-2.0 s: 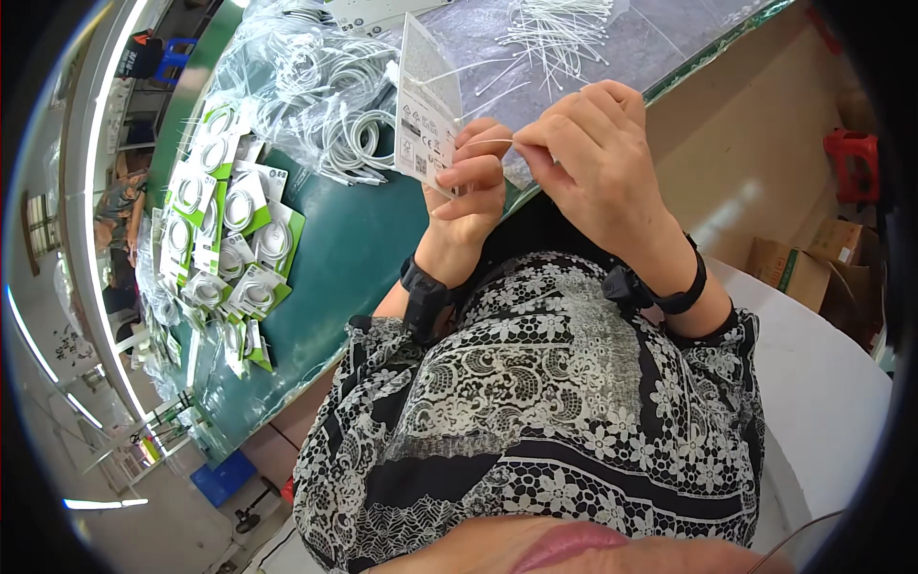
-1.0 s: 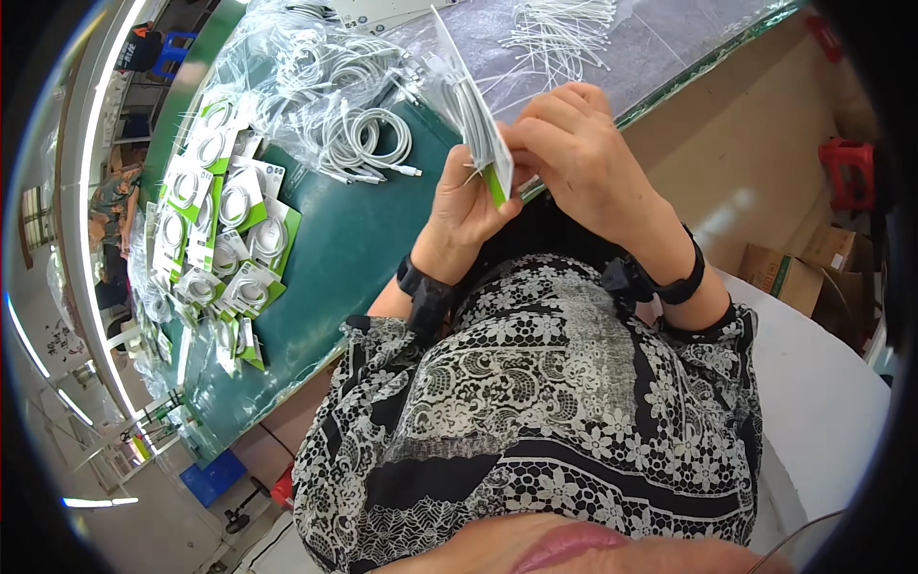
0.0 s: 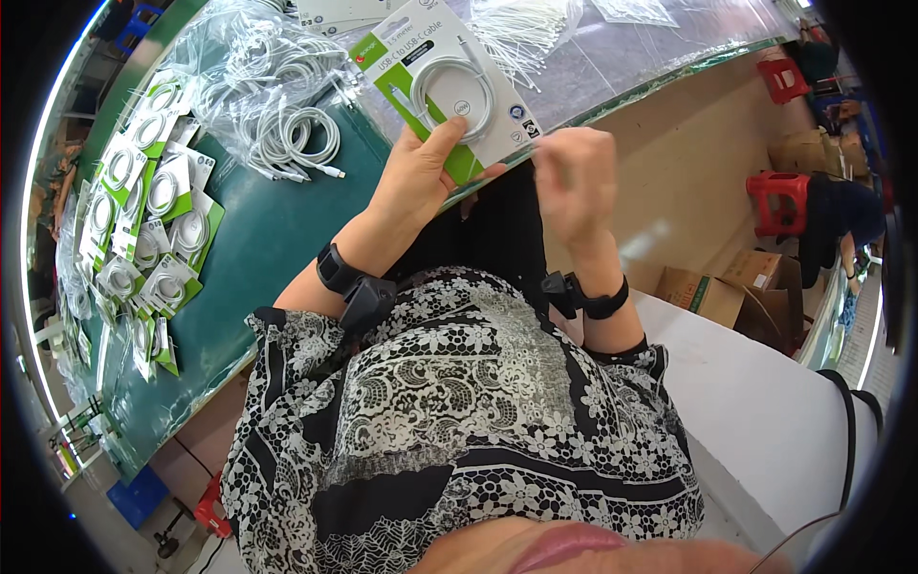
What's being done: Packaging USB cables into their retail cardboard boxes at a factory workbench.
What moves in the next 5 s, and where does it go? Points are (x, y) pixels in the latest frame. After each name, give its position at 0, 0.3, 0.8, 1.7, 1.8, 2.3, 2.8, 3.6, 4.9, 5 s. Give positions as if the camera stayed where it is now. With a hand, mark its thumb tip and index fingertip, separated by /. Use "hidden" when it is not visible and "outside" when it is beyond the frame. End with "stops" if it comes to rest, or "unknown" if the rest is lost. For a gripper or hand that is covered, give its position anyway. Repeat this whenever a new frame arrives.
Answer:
green and white retail card with attached USB cable: (445, 92) (443, 83) (449, 84) (522, 136) (546, 228) (530, 253) (530, 264) (467, 67) (507, 79) (511, 81)
left hand: (460, 119)/(465, 103) (466, 118)/(470, 106) (458, 112)/(477, 102) (483, 181)/(489, 147) (488, 182)/(502, 149) (498, 201)/(508, 164) (499, 208)/(504, 166) (474, 133)/(453, 109) (478, 144)/(470, 105) (480, 143)/(474, 107)
right hand: (548, 148)/(548, 131) (497, 175)/(481, 162) (508, 180)/(500, 171) (531, 192)/(530, 184) (527, 198)/(526, 177) (503, 216)/(503, 172) (505, 232)/(507, 188) (521, 151)/(521, 136) (514, 146)/(513, 135) (514, 144)/(508, 132)

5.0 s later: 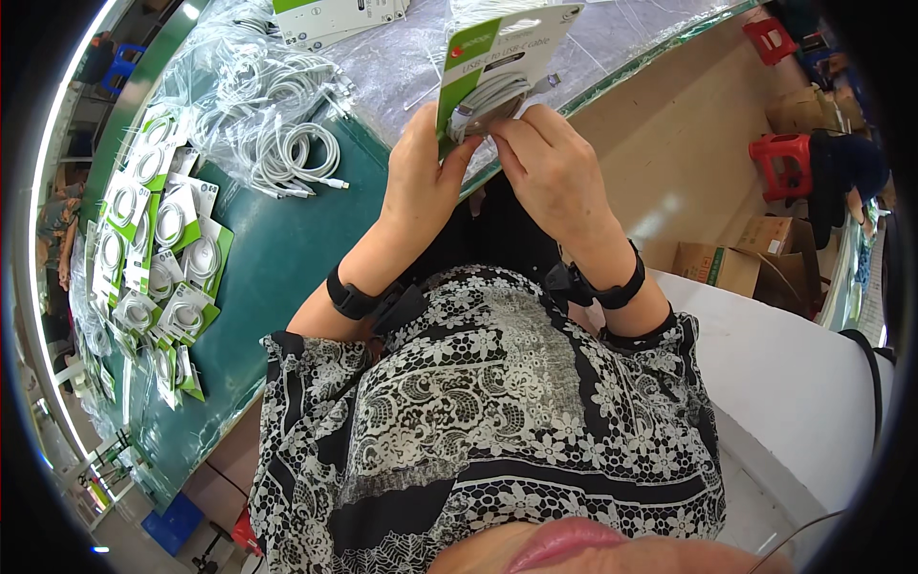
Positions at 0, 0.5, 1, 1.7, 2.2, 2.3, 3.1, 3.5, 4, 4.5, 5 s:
green and white retail card with attached USB cable: (495, 75) (498, 76) (505, 79) (474, 89) (474, 100) (475, 101) (470, 78) (459, 90) (385, 289) (371, 267) (438, 124)
white zip tie: hidden hidden hidden (495, 164) (475, 167) (476, 168) (491, 146) (483, 160) hidden hidden hidden
left hand: (473, 141)/(462, 106) (476, 141)/(466, 107) (481, 143)/(469, 107) (470, 142)/(459, 103) (470, 149)/(466, 112) (471, 149)/(467, 110) (476, 149)/(457, 115) (469, 152)/(454, 111) (442, 241)/(462, 217) (438, 239)/(453, 207) (452, 188)/(459, 147)
right hand: (507, 138)/(499, 127) (505, 138)/(494, 127) (509, 133)/(497, 120) (528, 126)/(533, 106) (485, 163)/(504, 116) (484, 156)/(507, 116) (504, 143)/(519, 124) (547, 126)/(549, 111) (509, 203)/(503, 194) (505, 208)/(513, 212) (504, 144)/(504, 143)

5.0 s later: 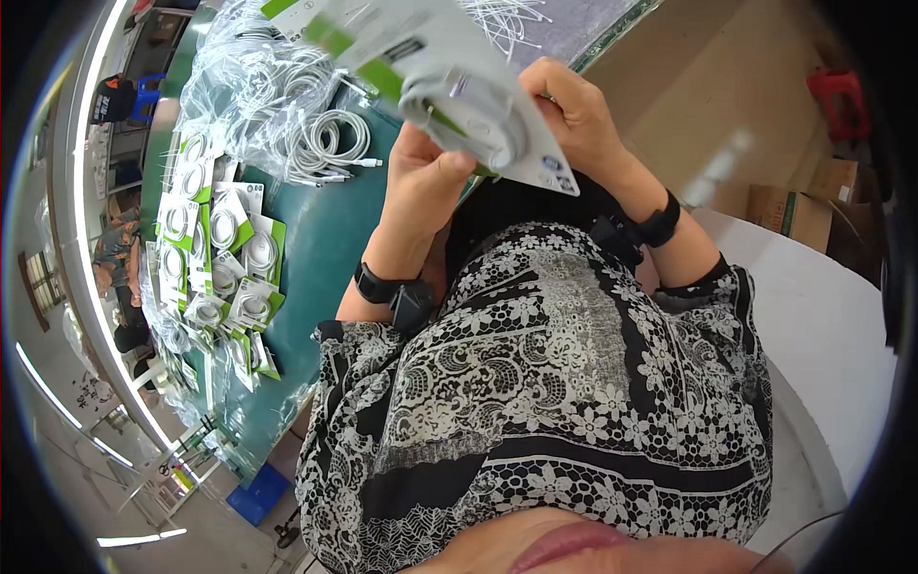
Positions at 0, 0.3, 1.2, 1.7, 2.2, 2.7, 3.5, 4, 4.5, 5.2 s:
green and white retail card with attached USB cable: (445, 89) (456, 61) (463, 62) (490, 81) (487, 70) (363, 104) hidden hidden hidden hidden
green and white retail card: (320, 3) (320, 3) (320, 3) (320, 3) (320, 3) (320, 3) (320, 3) outside (397, 22) (474, 74)
coiled white USB cable: (339, 138) (339, 138) (339, 138) (339, 138) (339, 138) (339, 138) (339, 138) (339, 138) (339, 138) (372, 107)
left hand: (467, 154)/(472, 108) (466, 103)/(459, 74) (481, 106)/(469, 80) (491, 127)/(487, 91) (498, 123)/(480, 92) (344, 140)/(346, 118) (279, 12)/(243, 1) outside (364, 57)/(373, 60) (405, 129)/(389, 129)
right hand: (525, 95)/(523, 94) (562, 73)/(565, 45) (559, 77)/(545, 52) (519, 128)/(513, 113) (496, 73)/(473, 58) (512, 58)/(501, 20) (519, 83)/(505, 80) (512, 85)/(499, 81) (466, 68)/(459, 59) (496, 91)/(486, 78)

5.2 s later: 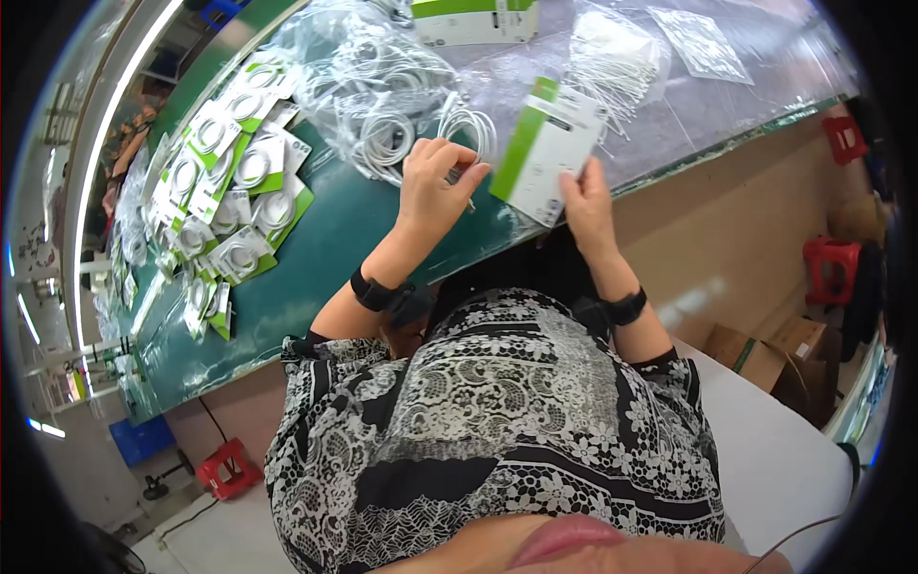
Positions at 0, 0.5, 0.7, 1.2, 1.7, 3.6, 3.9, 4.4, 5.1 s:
green and white retail card: (549, 151) (535, 140) (551, 133) (542, 140) (549, 154) (537, 165) (538, 171) (539, 181) (545, 166)
coiled white USB cable: (466, 136) (531, 163) (537, 159) (528, 173) (545, 169) (534, 158) (534, 166) (535, 173) (550, 162)
left hand: (481, 168)/(470, 162) (544, 199)/(548, 180) (542, 199)/(547, 177) (502, 171)/(513, 158) (514, 166)/(528, 158) (520, 166)/(526, 158) (520, 172)/(524, 164) (518, 180)/(524, 173) (524, 177)/(536, 171)
right hand: (561, 173)/(557, 158) (562, 162)/(543, 153) (571, 165)/(554, 155) (573, 169)/(561, 158) (565, 205)/(552, 182) (576, 208)/(566, 194) (565, 207)/(563, 199) (560, 224)/(553, 220) (571, 202)/(558, 183)

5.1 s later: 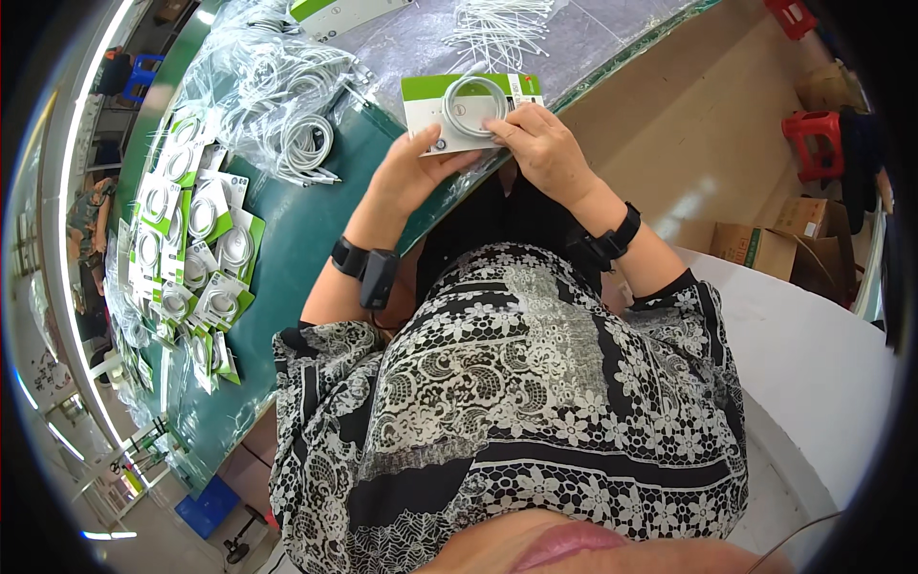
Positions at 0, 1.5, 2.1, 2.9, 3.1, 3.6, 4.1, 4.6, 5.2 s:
green and white retail card: (472, 112) (448, 126) (387, 120) (409, 33) (411, 29) (389, 31) (304, 67) (300, 71) (478, 39)
coiled white USB cable: (475, 106) (434, 115) (358, 119) (367, 46) (375, 46) (360, 45) hidden hidden (412, 47)
white zip tie: hidden hidden hidden (442, 97) (446, 93) (479, 115) (378, 108) (381, 99) (450, 104)
left hand: (449, 131)/(464, 120) (438, 134)/(429, 119) (362, 142)/(352, 126) (359, 72)/(378, 55) (361, 72)/(384, 62) (355, 77)/(372, 71) (336, 92)/(345, 83) (333, 93)/(346, 81) (408, 77)/(439, 59)
right hand: (512, 140)/(491, 125) (507, 113)/(508, 101) (471, 58)/(469, 53) (472, 98)/(475, 94) (478, 94)/(480, 90) (471, 112)/(455, 103) (437, 104)/(427, 91) (435, 98)/(425, 87) (485, 96)/(471, 80)

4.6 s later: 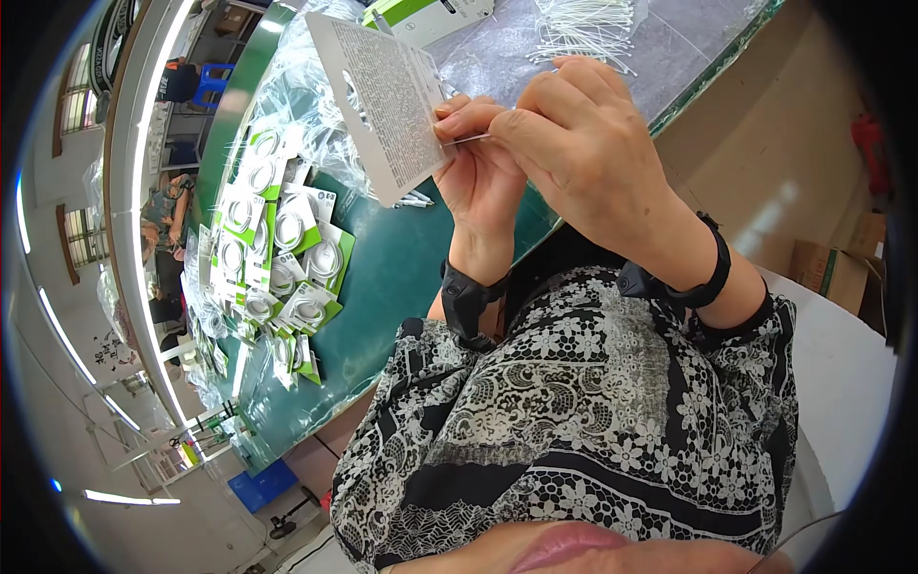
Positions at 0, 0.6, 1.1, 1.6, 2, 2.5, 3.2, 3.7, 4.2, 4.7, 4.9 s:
green and white retail card: (384, 106) (552, 68) (558, 83) (570, 85) (572, 77) (637, 169) (629, 174) (555, 65) (556, 71) (562, 78) (566, 79)
coiled white USB cable: hidden (489, 77) (525, 74) (562, 82) (591, 86) (742, 182) (739, 206) (569, 68) (575, 77) (589, 81) (594, 82)
white zip tie: (468, 139) (532, 136) (567, 137) (578, 125) hidden hidden hidden (602, 104) (586, 109) hidden hidden
left hand: (419, 128)/(431, 116) (489, 107)/(517, 88) (530, 109)/(535, 92) (561, 118)/(553, 99) (576, 124)/(563, 106) (595, 195)/(586, 163) (583, 191)/(588, 173) (558, 107)/(540, 82) (563, 107)/(548, 90) (566, 114)/(546, 91) (570, 119)/(548, 94)
right hand: (518, 136)/(508, 129) (564, 128)/(550, 113) (618, 148)/(618, 124) (600, 144)/(590, 133) (604, 138)/(600, 136) (613, 189)/(600, 156) (624, 220)/(601, 164) (605, 127)/(612, 117) (608, 124)/(606, 108) stops

